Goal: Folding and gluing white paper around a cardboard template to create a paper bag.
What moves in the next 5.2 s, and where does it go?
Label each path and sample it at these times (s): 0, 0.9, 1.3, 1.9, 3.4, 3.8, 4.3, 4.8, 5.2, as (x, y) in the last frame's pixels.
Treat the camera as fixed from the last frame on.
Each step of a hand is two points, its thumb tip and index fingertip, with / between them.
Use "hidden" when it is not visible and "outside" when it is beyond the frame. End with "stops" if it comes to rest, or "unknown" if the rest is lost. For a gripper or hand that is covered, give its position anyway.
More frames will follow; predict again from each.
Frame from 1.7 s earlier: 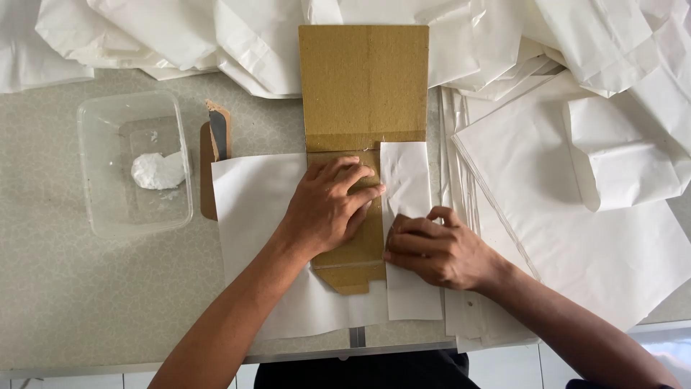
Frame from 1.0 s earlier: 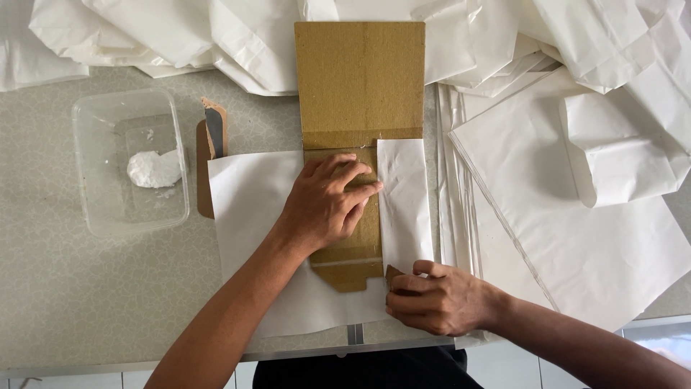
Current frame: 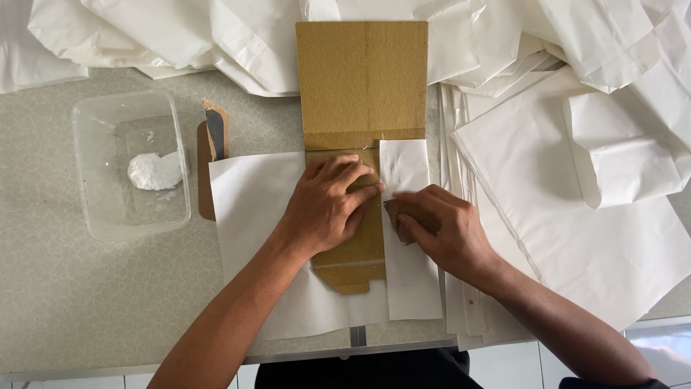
small brown cardboard scraper: (405, 219) (403, 240) (402, 281) (400, 267) (399, 272) (404, 301) (406, 293) stops
right hand: (404, 214)/(395, 199) (401, 232)/(391, 229) (398, 271)/(391, 274) (400, 262)/(393, 259) (400, 276)/(384, 253) (407, 313)/(389, 300) (410, 300)/(386, 282) (405, 318)/(387, 300) (402, 297)/(388, 279)

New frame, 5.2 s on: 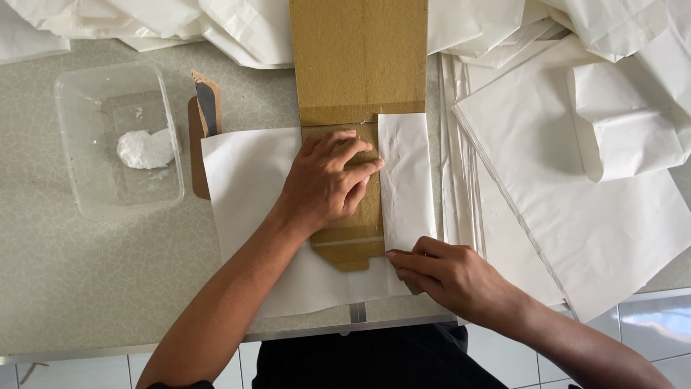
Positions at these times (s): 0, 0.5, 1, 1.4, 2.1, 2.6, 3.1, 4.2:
small brown cardboard scraper: (406, 270) (408, 283) (145, 159) (115, 141) (389, 206) (409, 253) (424, 275) (403, 275)
left hand: (363, 173)/(380, 164) (363, 175)/(378, 165) (351, 179)/(347, 172) (362, 173)/(355, 173) (366, 182)/(370, 174) stops
right hand: (404, 273)/(389, 255) (406, 302)/(392, 289) (164, 157)/(145, 146) (147, 137)/(121, 128) (401, 199)/(415, 212) (414, 244)/(404, 247) (418, 272)/(408, 271) (404, 285)/(401, 233)

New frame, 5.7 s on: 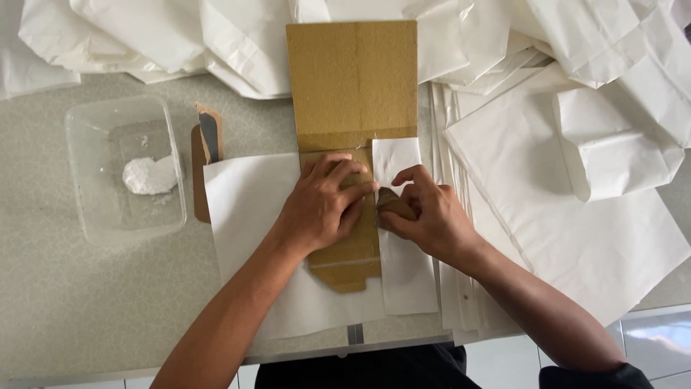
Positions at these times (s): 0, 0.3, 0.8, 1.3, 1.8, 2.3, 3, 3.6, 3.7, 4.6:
small brown cardboard scraper: (394, 206) (402, 188) (395, 278) (400, 255) (399, 325) (394, 210) (317, 121) (253, 132) stops
white paper sheet: (318, 242) (318, 242) (318, 242) (318, 242) (318, 242) (318, 242) (317, 247) (297, 248) (297, 248) (326, 243)
left hand: (362, 199)/(366, 195) (361, 198)/(368, 194) (360, 199)/(366, 195) (360, 200)/(365, 195) (361, 198)/(375, 188) (359, 199)/(366, 196) (367, 200)/(361, 203) (285, 154)/(266, 157) (264, 145)/(260, 149) (259, 149)/(232, 107)
right hand: (382, 217)/(396, 186) (391, 197)/(411, 169) (388, 294)/(391, 249) (393, 268)/(404, 235) (392, 329)/(396, 309) (384, 224)/(398, 189) (333, 129)/(335, 102) (332, 99)/(347, 92) (416, 64)/(415, 69) (397, 197)/(386, 173)

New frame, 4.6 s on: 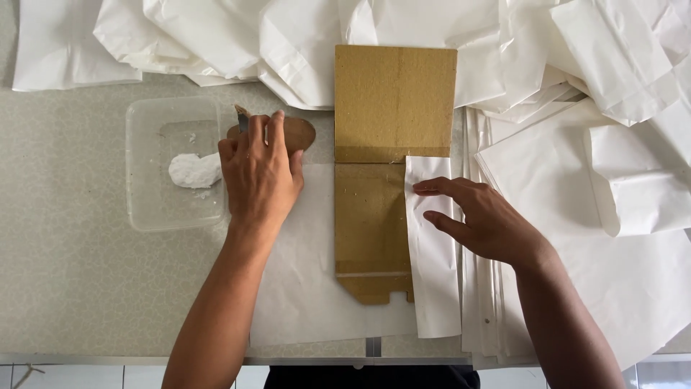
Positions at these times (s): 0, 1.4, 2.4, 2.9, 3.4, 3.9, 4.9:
white paper sheet: (356, 251) (392, 254) (394, 252) (389, 250) stops
left hand: (298, 156)/(279, 114) (378, 182)/(372, 178) (388, 177)/(373, 173) (388, 174)/(377, 166) (384, 190)/(379, 182) (380, 202)/(384, 176) (393, 194)/(384, 196)
right hand: (427, 214)/(417, 189) (415, 206)/(409, 195) (429, 191)/(423, 167) (418, 209)/(408, 177) (417, 211)/(407, 187) (404, 292)/(400, 191) (401, 299)/(400, 196)

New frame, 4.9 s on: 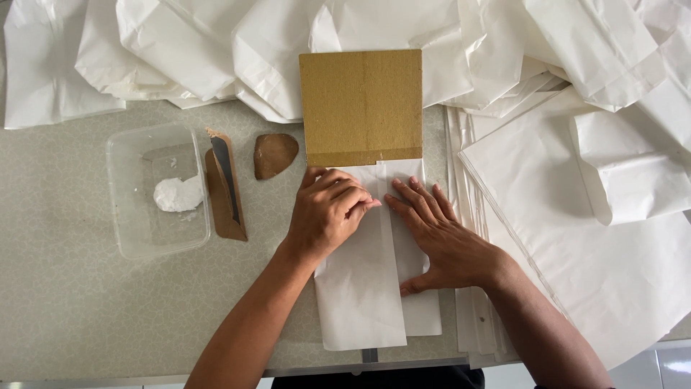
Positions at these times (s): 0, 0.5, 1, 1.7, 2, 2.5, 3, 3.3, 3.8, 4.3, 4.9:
left hand: (377, 200)/(368, 203) (359, 201)/(379, 182) (376, 216)/(382, 172) (375, 237)/(381, 171) (371, 238)/(381, 168) (384, 243)/(374, 161) (325, 159)/(338, 141) (330, 159)/(339, 145) (348, 176)/(348, 161) (353, 178)/(349, 172) (369, 199)/(381, 172)
right hand: (392, 304)/(385, 201) (383, 272)/(382, 187) (389, 212)/(386, 182) (383, 330)/(377, 229) (387, 354)/(370, 244) (364, 224)/(376, 169) (324, 229)/(333, 234) (341, 208)/(336, 213) (343, 169)/(342, 169) (314, 166)/(344, 175) (378, 223)/(378, 174)

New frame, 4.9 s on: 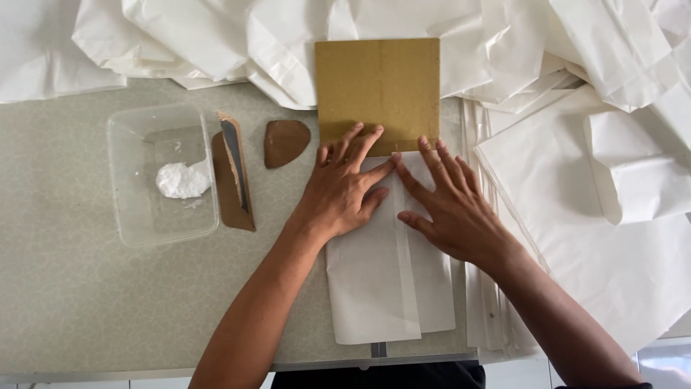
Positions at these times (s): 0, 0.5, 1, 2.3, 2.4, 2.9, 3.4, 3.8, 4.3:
small brown cardboard scraper: (286, 142) (286, 142) (286, 142) (408, 156) (403, 154) (406, 161) (411, 169) (397, 188) (398, 221)
left hand: (383, 190)/(397, 164) (384, 189)/(397, 162) (380, 182)/(380, 156) (384, 199)/(372, 128) (385, 198)/(372, 128) (386, 199)/(374, 130) (383, 200)/(372, 124) (374, 191)/(356, 115) (374, 190)/(357, 116)
right hand: (394, 215)/(395, 165) (387, 259)/(383, 200) (295, 187)/(279, 123) (401, 164)/(406, 107) (404, 158)/(408, 104) (401, 168)/(407, 119) (403, 179)/(402, 136) (393, 200)/(394, 156) (397, 234)/(389, 187)

